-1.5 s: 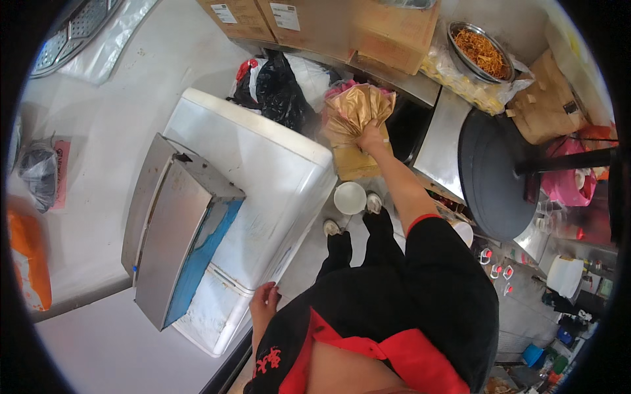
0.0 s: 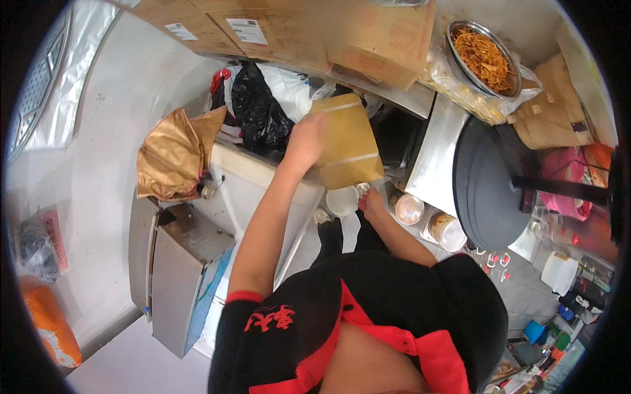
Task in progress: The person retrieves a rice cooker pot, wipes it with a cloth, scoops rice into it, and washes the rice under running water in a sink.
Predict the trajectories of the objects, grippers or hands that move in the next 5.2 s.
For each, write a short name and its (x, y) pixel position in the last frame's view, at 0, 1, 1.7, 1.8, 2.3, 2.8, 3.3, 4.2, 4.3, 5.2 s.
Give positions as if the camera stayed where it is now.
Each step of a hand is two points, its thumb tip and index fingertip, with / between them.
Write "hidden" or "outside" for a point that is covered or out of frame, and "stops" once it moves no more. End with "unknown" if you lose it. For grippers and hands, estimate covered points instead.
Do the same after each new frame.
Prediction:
gold and pink folding umbrella: (175, 158) (175, 158) (175, 158) (175, 158) (175, 158) (175, 158) (181, 163) (167, 160) (166, 155) (160, 152)
yellow strapped cardboard box: (347, 141) (342, 163) (350, 169) (346, 168) (341, 154) (333, 149) stops
red and white printed bag: (225, 98) (225, 98) (225, 98) (225, 98) (225, 98) (225, 98) (225, 98) (233, 101) (233, 95) (219, 136)
black plastic bag: (258, 108) (258, 108) (258, 108) (258, 108) (258, 108) (258, 108) (258, 108) (258, 108) (258, 108) (248, 100)
left hand: (324, 123)/(325, 117) (339, 125)/(321, 113) (345, 126)/(327, 112) (339, 127)/(320, 114) (307, 132)/(301, 132) (262, 99)/(257, 95) (190, 143)/(187, 139) (174, 144)/(168, 145) (176, 131)/(171, 131) (191, 84)/(191, 75)
right hand: (369, 187)/(365, 187) (369, 178)/(362, 178) (372, 175)/(364, 175) (372, 173)/(364, 173) (376, 164)/(368, 164) (348, 197)/(345, 206) (237, 124)/(233, 119) (253, 106)/(256, 96) (247, 95)/(255, 91) (253, 106)/(257, 67)

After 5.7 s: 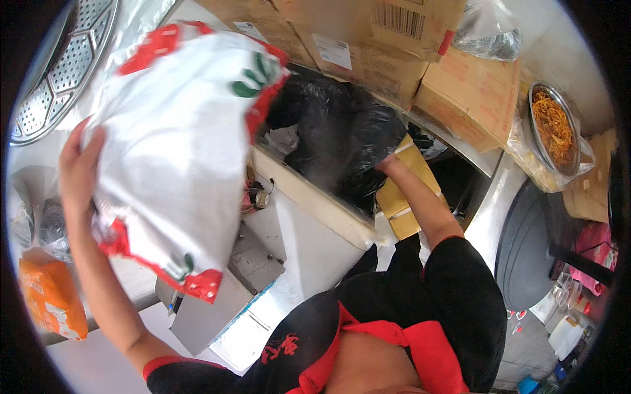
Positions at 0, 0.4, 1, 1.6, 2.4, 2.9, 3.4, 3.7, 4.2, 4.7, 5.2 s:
yellow strapped cardboard box: (402, 195) (402, 195) (402, 195) (402, 195) (402, 195) (399, 187) (394, 194) (395, 199) (390, 198) (280, 107) (289, 103)
red and white printed bag: (177, 148) (91, 215) (178, 299) stops
black plastic bag: (345, 133) (343, 120) (363, 130) (360, 124) (366, 136) stops
left hand: (99, 131)/(97, 121) (81, 274)/(76, 258) (221, 336)/(217, 325) (209, 346)/(191, 341) (185, 303)/(160, 282) (349, 146)/(346, 138) (380, 168)/(376, 160) (379, 172)/(377, 170) (373, 183)/(372, 175) (220, 71)/(221, 58) (263, 116)/(263, 103)
right hand: (363, 143)/(360, 128) (368, 119)/(371, 107) (384, 106)/(388, 99) (389, 119)/(393, 106) (388, 96)/(397, 89) (411, 163)/(418, 150) (415, 227)/(407, 223) (418, 216)/(409, 210) (420, 211)/(408, 206) (319, 147)/(310, 156) (313, 143)/(312, 145)

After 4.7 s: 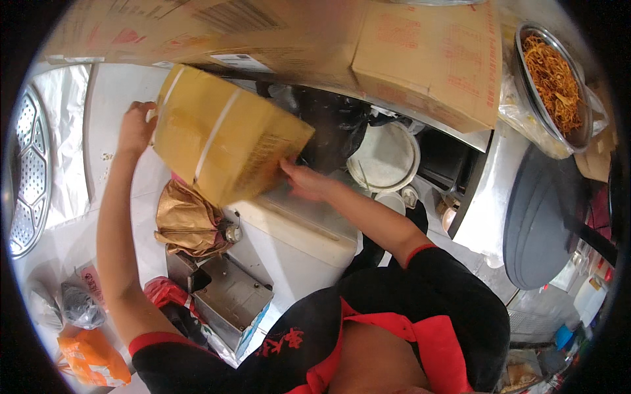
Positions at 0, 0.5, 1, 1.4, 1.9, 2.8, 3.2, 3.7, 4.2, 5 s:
gold and pink folding umbrella: (187, 219) (187, 219) (187, 219) (187, 219) (187, 219) (198, 198) (134, 170) (185, 134) (187, 152) (187, 152)
yellow strapped cardboard box: (225, 133) (236, 122) (195, 200) stops
red and white printed bag: (175, 305) (175, 305) (175, 305) (184, 360) (168, 375) (219, 114) stops
thin wooden skewer: (364, 175) (364, 175) (364, 175) (364, 175) (364, 175) (364, 175) (364, 175) (364, 175) (363, 171) (443, 258)
left hand: (156, 118)/(153, 105) (210, 149)/(208, 134) (159, 354)/(150, 350) (199, 344)/(181, 351) (176, 349)/(151, 344) (217, 234)/(201, 203) (113, 173)/(105, 159) (199, 162)/(190, 144) (168, 300)/(159, 287) (230, 387)/(212, 377)
right hand: (282, 158)/(280, 165) (279, 152)/(282, 150) (214, 275)/(209, 261) (159, 314)/(159, 290) (162, 349)/(133, 319) (220, 110)/(213, 78) (251, 115)/(259, 80) (402, 163)/(407, 151) (362, 187)/(363, 180) (448, 263)/(447, 262)

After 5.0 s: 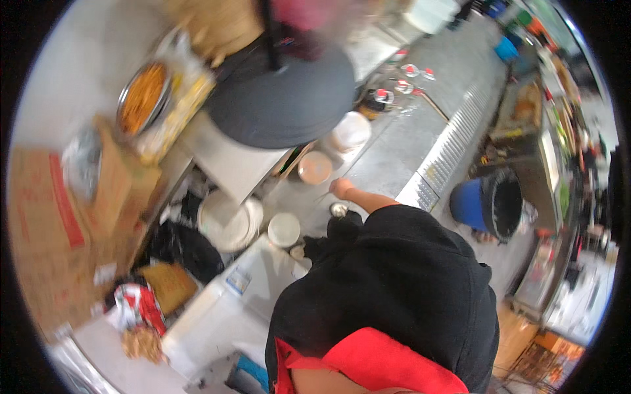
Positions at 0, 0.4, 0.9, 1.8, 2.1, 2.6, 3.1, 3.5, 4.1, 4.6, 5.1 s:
thin wooden skewer: (323, 196) (389, 167) hidden hidden hidden hidden hidden hidden hidden hidden hidden
vegetable scraps: hidden (429, 168) (429, 168) (429, 168) (429, 168) (429, 168) (429, 168) (428, 186) (428, 198) (530, 205) hidden
left hand: outside (237, 287)/(220, 280) (335, 203)/(335, 189) (515, 227)/(519, 220) (514, 208)/(518, 204) (466, 157)/(468, 154) (407, 161)/(407, 159) (407, 163)/(407, 162) (419, 162)/(418, 162) (475, 144)/(475, 144) (507, 189)/(509, 188)
right hand: (331, 191)/(331, 191) (396, 177)/(395, 176) (429, 265)/(427, 266) (561, 325)/(558, 314) (566, 311)/(566, 305) (482, 186)/(482, 183) (420, 168)/(420, 165) (421, 195)/(423, 189) (424, 204)/(424, 204) (521, 206)/(526, 204) (504, 259)/(502, 262)

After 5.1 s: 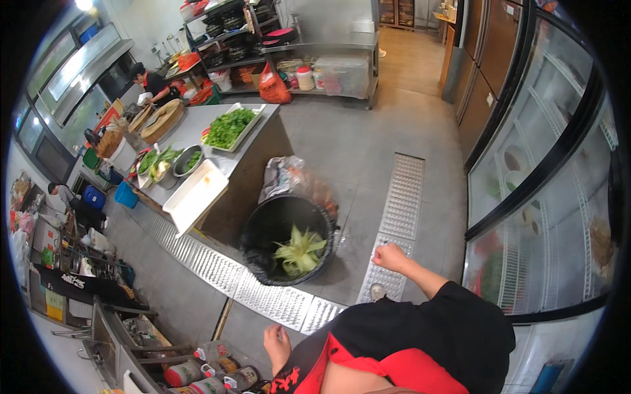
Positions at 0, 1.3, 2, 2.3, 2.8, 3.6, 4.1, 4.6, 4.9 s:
left hand: (283, 330)/(280, 326) (338, 109)/(334, 109) (323, 74)/(320, 70) (310, 65)/(308, 64) (304, 44)/(304, 43) (292, 29)/(290, 28) (304, 21)/(302, 26) (297, 25)/(296, 29) (295, 26)/(294, 30)
right hand: (373, 257)/(377, 257) (406, 126)/(408, 125) (357, 66)/(355, 66) (342, 58)/(345, 58) (344, 51)/(346, 52) (325, 24)/(326, 24) (322, 21)/(329, 21) (314, 23)/(321, 22) (301, 24)/(301, 20)

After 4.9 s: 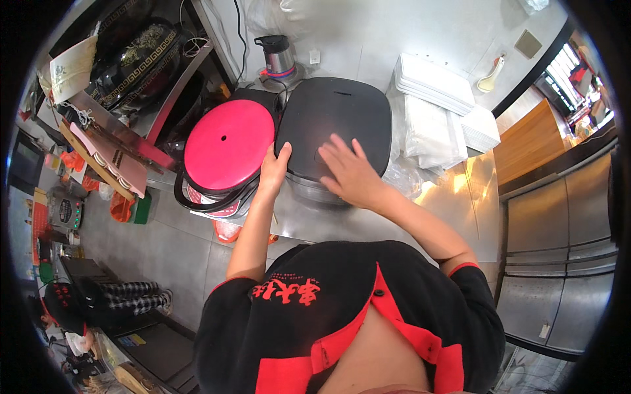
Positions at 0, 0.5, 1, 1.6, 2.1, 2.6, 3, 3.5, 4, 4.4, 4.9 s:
black rice cooker: (333, 136) (334, 133) (319, 146) (319, 146) (319, 146) hidden hidden hidden hidden hidden hidden
left hand: (287, 144)/(283, 142) (286, 142)/(279, 139) (261, 183)/(258, 179) (240, 364)/(240, 362) (223, 382)/(224, 379) (216, 393)/(217, 391) outside outside outside outside outside
right hand: (331, 180)/(329, 149) (323, 183)/(323, 154) (323, 166)/(318, 144) (319, 158)/(319, 141) (314, 115)/(333, 94) (159, 181)/(146, 166) (135, 312)/(123, 308) (149, 382)/(142, 382) (103, 375)/(101, 374) (97, 359)/(96, 358) (86, 355)/(87, 351)

